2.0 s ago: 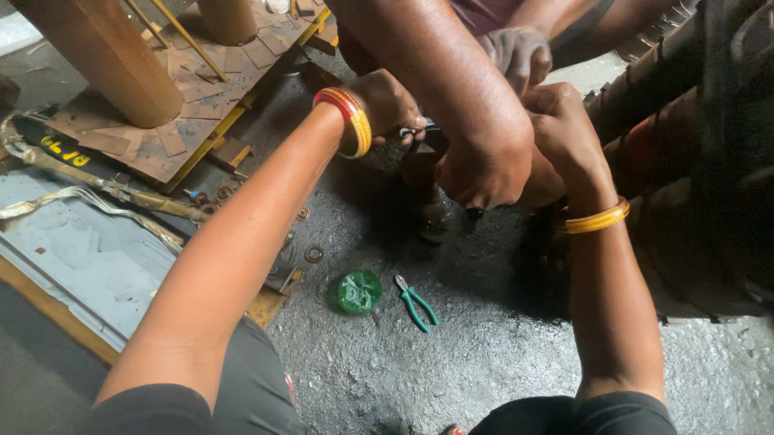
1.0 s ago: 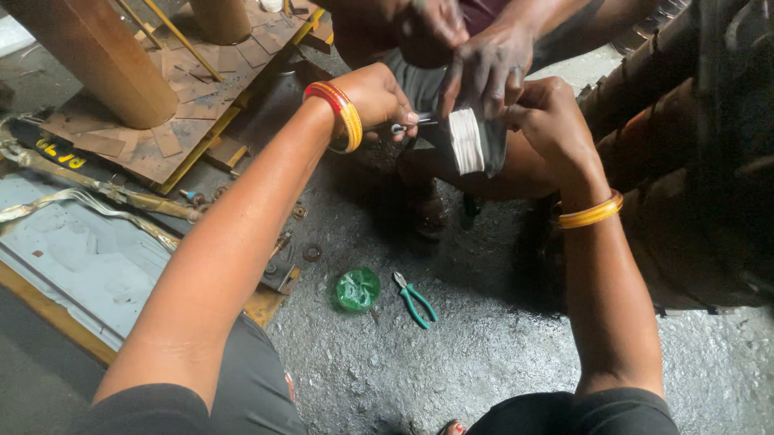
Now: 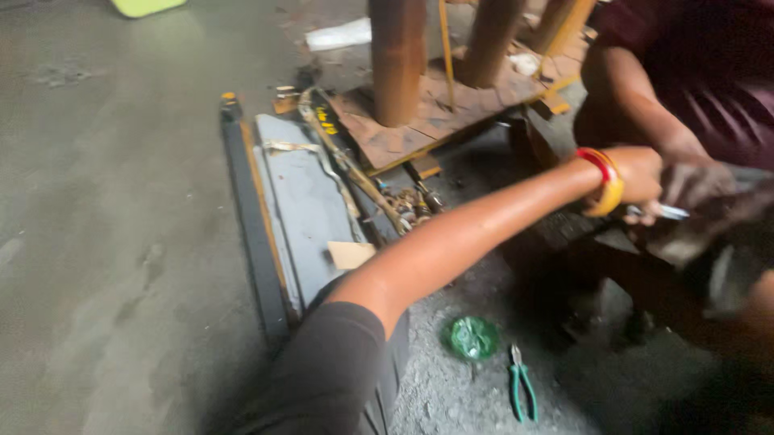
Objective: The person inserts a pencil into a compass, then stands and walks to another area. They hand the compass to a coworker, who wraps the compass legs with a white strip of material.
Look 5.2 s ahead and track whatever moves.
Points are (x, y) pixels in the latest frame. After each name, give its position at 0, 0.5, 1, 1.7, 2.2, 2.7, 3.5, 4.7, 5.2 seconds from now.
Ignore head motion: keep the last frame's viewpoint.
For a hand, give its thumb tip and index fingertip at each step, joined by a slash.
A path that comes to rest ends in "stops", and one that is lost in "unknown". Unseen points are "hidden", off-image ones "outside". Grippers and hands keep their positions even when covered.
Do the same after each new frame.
silver metal compass: (669, 211) (657, 212) (662, 207) hidden hidden (658, 212) (650, 214) (635, 210) (639, 212)
left hand: (654, 207)/(648, 219) (644, 205)/(628, 215) (645, 198)/(632, 203) (633, 210)/(621, 208) (640, 214)/(623, 214) (641, 211)/(628, 216) (638, 209)/(619, 218) (619, 205)/(612, 198) (629, 210)/(618, 209)
right hand: (737, 204)/(726, 196) (761, 243)/(757, 234) (754, 249)/(744, 242) (766, 247)/(765, 240) (738, 247)/(750, 243) (753, 246)/(759, 255) (752, 231)/(747, 231) (745, 252)/(753, 252) (736, 251)/(738, 253)

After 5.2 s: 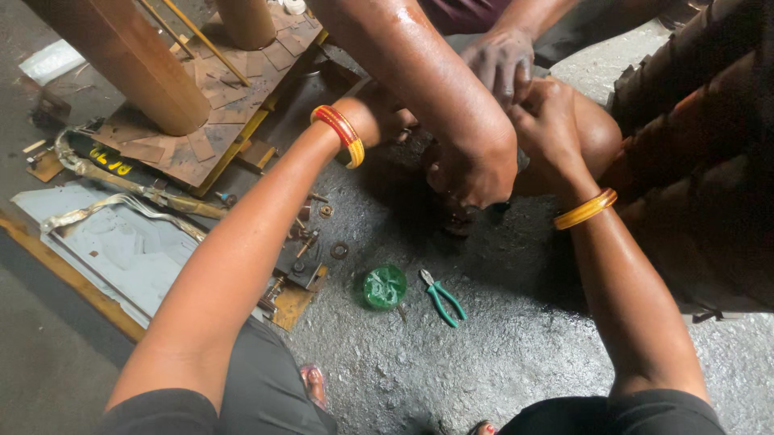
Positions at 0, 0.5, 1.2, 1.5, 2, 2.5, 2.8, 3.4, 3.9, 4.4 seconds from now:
silver metal compass: (431, 110) (434, 111) (432, 109) (426, 105) (433, 101) (423, 131) (428, 128) (439, 122) (431, 118) (429, 113)
left hand: (418, 114)/(413, 117) (427, 116)/(410, 123) (419, 113)/(409, 125) (410, 110)/(401, 122) (417, 104)/(408, 117) (417, 139)/(401, 149) (424, 140)/(418, 136) (427, 129)/(416, 140) (419, 122)/(415, 129) (413, 114)/(408, 122)
right hand: (511, 106)/(514, 106) (510, 101)/(512, 102) (509, 100)/(505, 102) (509, 83)/(507, 90) (513, 91)/(507, 101) (501, 119)/(502, 115) (505, 121)/(503, 111) (514, 112)/(515, 111) (513, 107)/(513, 106) (509, 90)/(512, 89)

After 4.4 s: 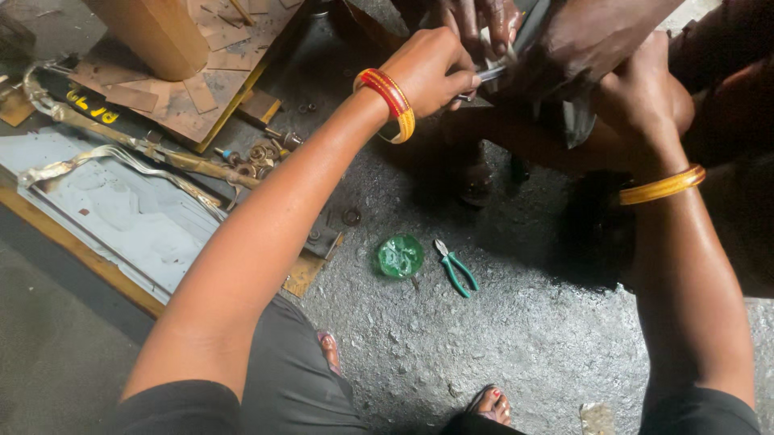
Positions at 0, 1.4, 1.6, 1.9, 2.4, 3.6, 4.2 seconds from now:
silver metal compass: (489, 75) hidden hidden (476, 62) (484, 63) stops
right hand: (584, 54)/(586, 52) (381, 275)/(399, 246) (379, 277)/(397, 253) (388, 273)/(401, 251) (487, 124)/(493, 100) (487, 140)/(520, 97) (498, 133)/(517, 96)

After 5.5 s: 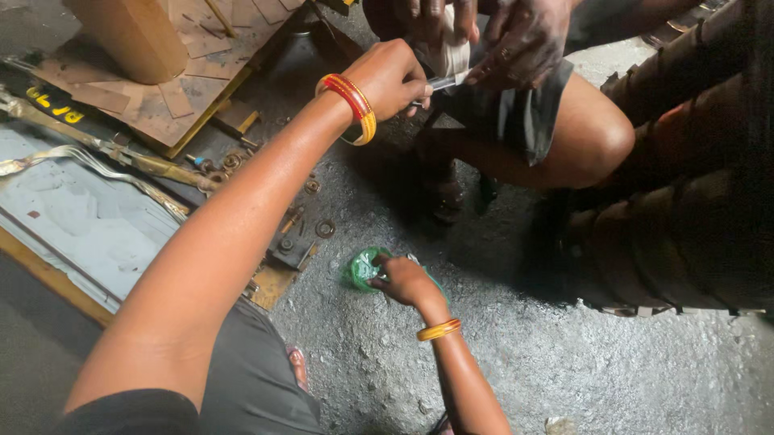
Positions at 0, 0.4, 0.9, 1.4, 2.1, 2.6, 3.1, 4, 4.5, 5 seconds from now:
silver metal compass: (443, 83) (440, 90) (428, 97) (427, 95) (429, 83) (430, 75) (424, 70) (435, 71) (441, 74) (417, 50)
left hand: (427, 90)/(422, 104) (412, 91)/(398, 82) (399, 103)/(409, 94) (402, 100)/(412, 95) (416, 85)/(410, 79) (414, 79)/(407, 72) (411, 78)/(404, 70) (413, 77)/(407, 70) (424, 81)/(415, 83) (405, 107)/(404, 101)
right hand: (365, 279)/(376, 259) (349, 293)/(364, 266) (352, 289)/(372, 265) (365, 296)/(367, 269) (412, 219)/(421, 202) (428, 147)/(431, 111) (441, 141)/(443, 100) (435, 147)/(456, 118) (438, 166)/(452, 138) (457, 140)/(456, 108)

